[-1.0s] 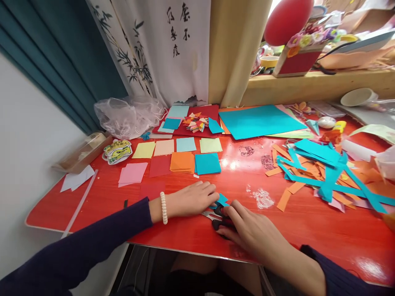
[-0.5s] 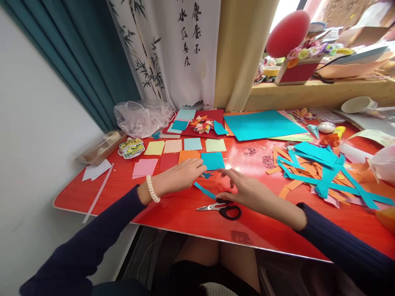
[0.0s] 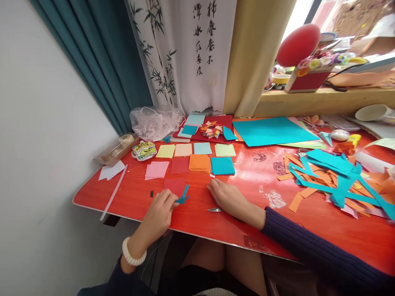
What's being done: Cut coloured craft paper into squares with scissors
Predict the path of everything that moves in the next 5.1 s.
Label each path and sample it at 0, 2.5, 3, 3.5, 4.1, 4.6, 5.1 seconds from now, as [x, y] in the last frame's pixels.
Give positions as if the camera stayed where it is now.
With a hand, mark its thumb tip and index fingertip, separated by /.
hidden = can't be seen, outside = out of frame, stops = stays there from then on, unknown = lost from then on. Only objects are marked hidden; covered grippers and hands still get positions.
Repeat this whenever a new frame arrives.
pointed teal paper offcut: [229, 134] [227, 133] [260, 144] [313, 162] stops
stack of teal paper squares: [223, 166] [223, 166] [223, 166] [223, 166] [224, 166] [235, 160] [241, 157]
left hand: [171, 203]/[179, 206] [150, 174]/[149, 171] [159, 175]/[160, 173] [177, 180]/[178, 174] [220, 170]/[215, 160] [231, 157]/[235, 150] [236, 159]/[239, 145]
right hand: [210, 186]/[212, 193] [224, 139]/[226, 135] [307, 141]/[299, 153] unknown

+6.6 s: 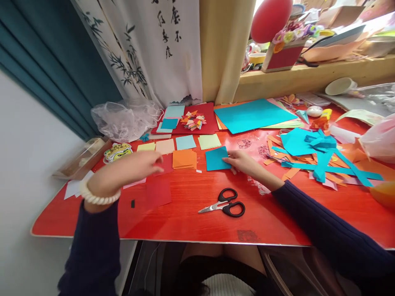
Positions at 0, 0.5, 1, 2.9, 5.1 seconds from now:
single red paper square: [159, 192] [158, 178] [162, 165] hidden hidden
left hand: [163, 172]/[160, 168] [158, 181]/[156, 177] [161, 176]/[158, 158] [186, 143]/[183, 138] [209, 148]/[205, 142]
right hand: [223, 160]/[225, 164] [221, 160]/[218, 156] [221, 160]/[219, 157] [217, 143]/[213, 139] [213, 134]/[212, 134]

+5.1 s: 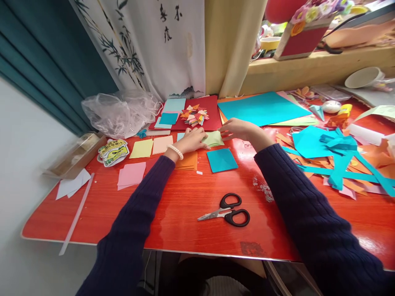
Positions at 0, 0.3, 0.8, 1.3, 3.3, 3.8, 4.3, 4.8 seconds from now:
stack of light green paper squares: [214, 139] [213, 139] [215, 138] [214, 135] [215, 129] [180, 142] [188, 132] [202, 118]
stack of yellow paper squares: [142, 149] [142, 149] [142, 149] [142, 149] [142, 149] [145, 139] [147, 132] [185, 121]
right hand: [216, 131]/[214, 131] [214, 132]/[216, 132] [214, 130]/[215, 131] [217, 133]/[215, 130] [224, 129]/[223, 125] [190, 141]/[192, 139] [196, 133]/[200, 131] [208, 118]/[213, 117]

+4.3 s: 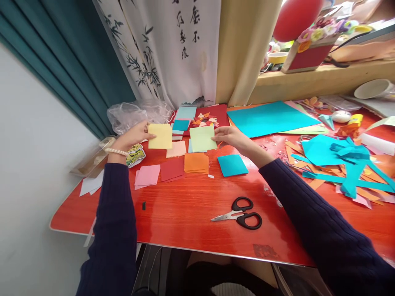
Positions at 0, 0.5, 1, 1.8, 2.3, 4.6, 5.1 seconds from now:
stack of light green paper squares: [203, 138] [217, 126] [211, 128] [216, 123] [228, 135] [227, 143] [227, 143]
stack of yellow paper squares: [160, 136] [198, 128] [202, 121] [198, 124] hidden [155, 149] [156, 150]
left hand: [160, 136]/[159, 127] [198, 126]/[193, 115] [204, 123]/[198, 110] [197, 118]/[200, 114] unknown
right hand: [210, 138]/[213, 137] [222, 125]/[226, 125] [220, 127]/[217, 123] [221, 123]/[216, 122] [233, 134]/[228, 132] [230, 142]/[227, 143] [230, 142]/[227, 142]

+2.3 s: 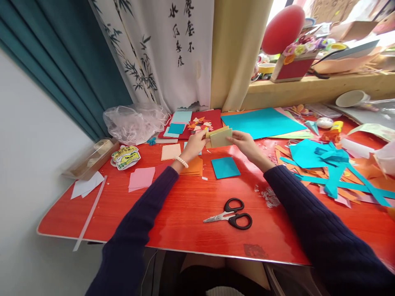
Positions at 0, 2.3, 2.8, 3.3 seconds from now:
stack of light green paper squares: [221, 139] [220, 146] stops
right hand: [225, 138]/[221, 136] [223, 145]/[220, 146] stops

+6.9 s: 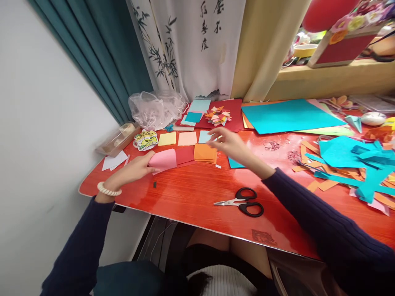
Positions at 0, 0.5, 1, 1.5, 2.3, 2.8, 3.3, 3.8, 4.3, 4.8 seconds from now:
stack of red paper squares: [185, 155] [185, 155] [185, 155] [185, 155] [185, 156] [182, 160] [179, 158] [192, 162] [193, 165] [176, 153]
stack of pink paper squares: [163, 161] [185, 163] [187, 169] [161, 156] hidden hidden hidden [157, 160] stops
left hand: [160, 168]/[156, 165] [182, 172]/[177, 155] [182, 173]/[180, 156] [160, 156]/[157, 148] [184, 160]/[179, 149] [181, 164]/[176, 157] [176, 158]/[173, 153] [188, 166]/[189, 153] [190, 168]/[189, 152] [171, 153]/[175, 143]
right hand: [206, 143]/[203, 137] [192, 171]/[191, 152] [196, 170]/[195, 151] [202, 162]/[202, 142] [190, 193]/[187, 173] [190, 193]/[187, 174] [190, 193]/[187, 172] [200, 164]/[199, 164] [198, 170]/[200, 152] [214, 152]/[213, 140]

